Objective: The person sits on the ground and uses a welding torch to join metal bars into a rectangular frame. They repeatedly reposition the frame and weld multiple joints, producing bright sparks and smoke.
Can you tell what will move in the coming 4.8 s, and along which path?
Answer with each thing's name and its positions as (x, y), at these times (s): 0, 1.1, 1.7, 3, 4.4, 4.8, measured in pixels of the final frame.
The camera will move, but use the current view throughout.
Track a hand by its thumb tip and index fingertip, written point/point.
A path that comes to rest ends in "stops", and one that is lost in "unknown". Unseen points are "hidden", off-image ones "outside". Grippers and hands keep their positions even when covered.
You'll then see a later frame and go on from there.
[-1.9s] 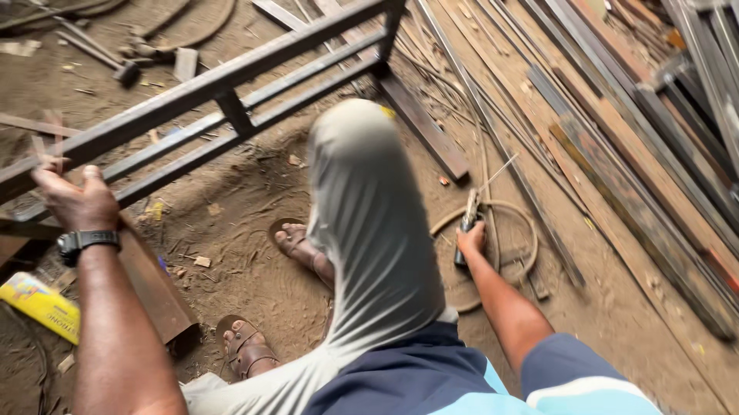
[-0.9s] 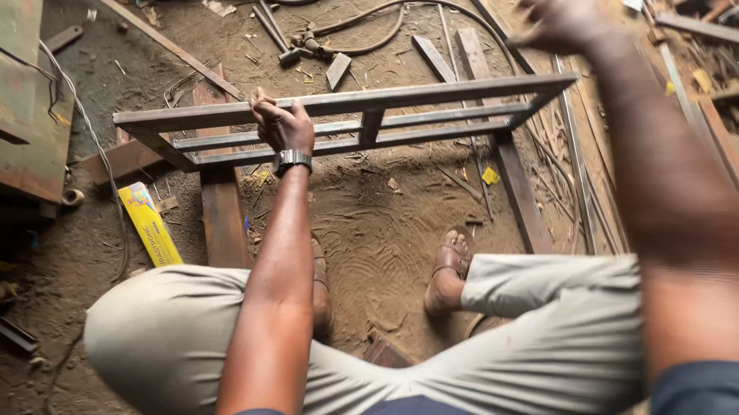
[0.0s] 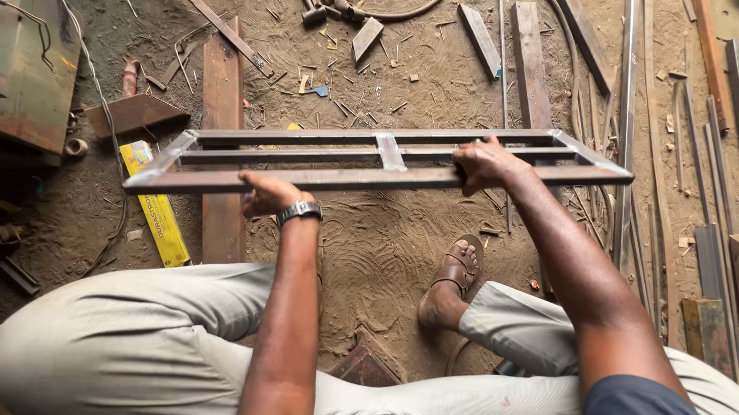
rectangular welded steel frame: (387, 157) (389, 186) (379, 134) (389, 118) (389, 117) (395, 115)
left hand: (240, 175)/(249, 193) (265, 228)/(270, 253) (249, 153)/(262, 140) (317, 99)/(287, 69) (311, 86)/(289, 49) (351, 85)/(329, 40)
right hand: (470, 189)/(466, 173) (458, 133)/(455, 133) (482, 100)/(482, 105) (532, 112)/(551, 36) (578, 368)/(608, 368) outside

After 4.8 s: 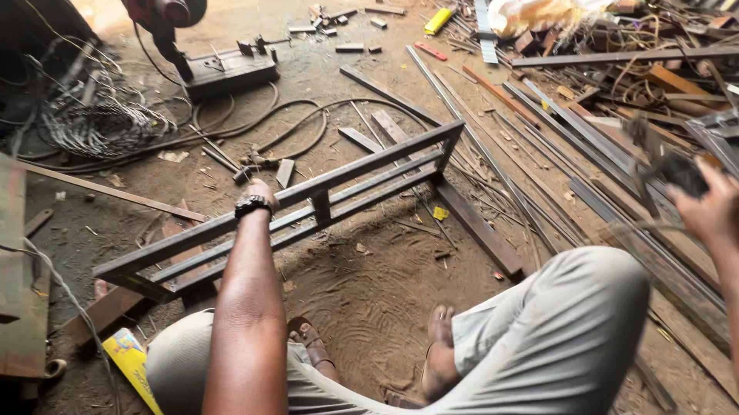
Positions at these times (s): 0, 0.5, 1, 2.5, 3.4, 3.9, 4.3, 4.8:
welding torch (electrode holder with cable): (670, 171) (541, 133) (528, 141) stops
left hand: (277, 201)/(249, 181) (252, 209)/(225, 198) (247, 219)/(221, 216) (243, 221)/(222, 216) stops
right hand: (660, 188)/(692, 164) (535, 135)/(550, 120) (509, 162)/(530, 157) (503, 164)/(520, 152) (504, 162)/(518, 153) (502, 164)/(519, 156) (505, 159)/(518, 151) (506, 160)/(523, 159)

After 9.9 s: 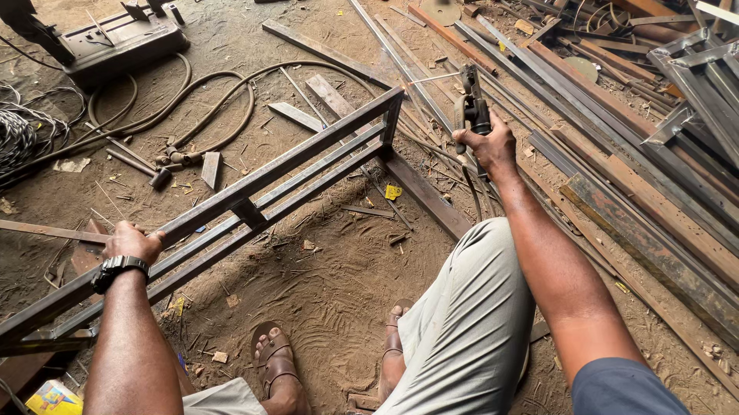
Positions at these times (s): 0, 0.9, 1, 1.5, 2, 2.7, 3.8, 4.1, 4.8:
welding torch (electrode holder with cable): (473, 104) (467, 105) (470, 102) (469, 104) (468, 105) (410, 175) (393, 176) stops
right hand: (456, 129)/(473, 125) (451, 134)/(463, 121) (451, 131)/(464, 116) (450, 132)/(467, 123) (450, 132)/(466, 126) (437, 197)/(437, 166) (404, 206)/(415, 180) (400, 205)/(414, 182) (394, 203)/(411, 181)

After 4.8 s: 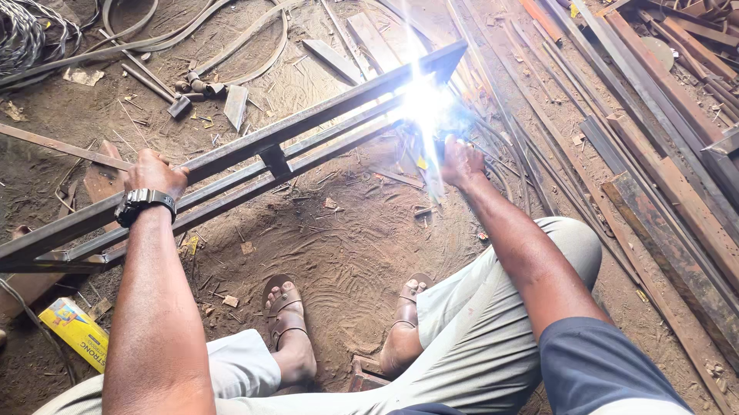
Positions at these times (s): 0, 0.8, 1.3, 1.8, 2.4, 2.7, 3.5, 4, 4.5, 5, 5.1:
rectangular welded steel frame: (273, 161) (273, 160) (273, 161) (273, 161) (271, 161) (272, 160) (275, 154) (266, 151) (263, 149) (264, 158) (261, 162)
welding torch (electrode holder with cable): (433, 138) (429, 139) (428, 139) (428, 139) (430, 139) (429, 139) (410, 161) (237, 102) outside outside outside
left hand: (188, 171)/(161, 165) (187, 169)/(162, 164) (187, 169)/(161, 165) (189, 169)/(162, 165) (188, 169)/(160, 164) (189, 169)/(160, 163) (184, 159)/(162, 153) (158, 167)/(121, 144) (175, 164)/(153, 155) (169, 171)/(175, 157) (161, 154)/(147, 148)
right hand: (427, 170)/(450, 149) (431, 176)/(451, 147) (431, 175)/(450, 147) (429, 175)/(451, 148) (426, 175)/(451, 147) (424, 174)/(451, 146) (436, 193)/(438, 156) (309, 153)/(260, 67) (69, 196)/outside (63, 234)/outside (65, 237)/outside

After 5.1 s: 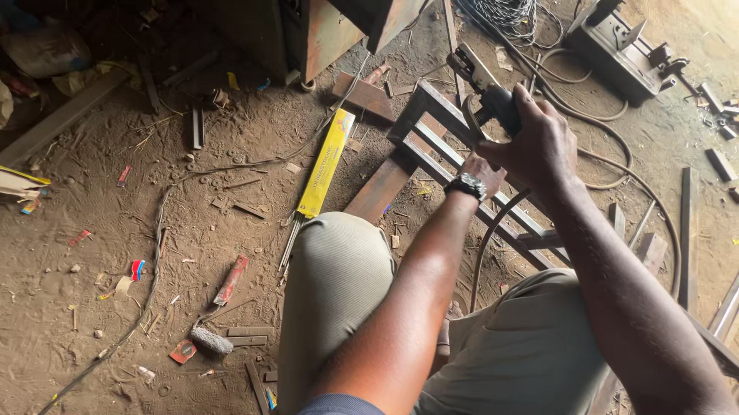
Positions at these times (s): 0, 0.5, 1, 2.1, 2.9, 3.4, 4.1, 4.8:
left hand: (507, 160)/(503, 146) (515, 159)/(520, 140) (517, 155)/(522, 136) (518, 152)/(524, 131) (523, 150)/(528, 129) (523, 144)/(528, 124) (531, 136)/(530, 106) (528, 147)/(530, 118)

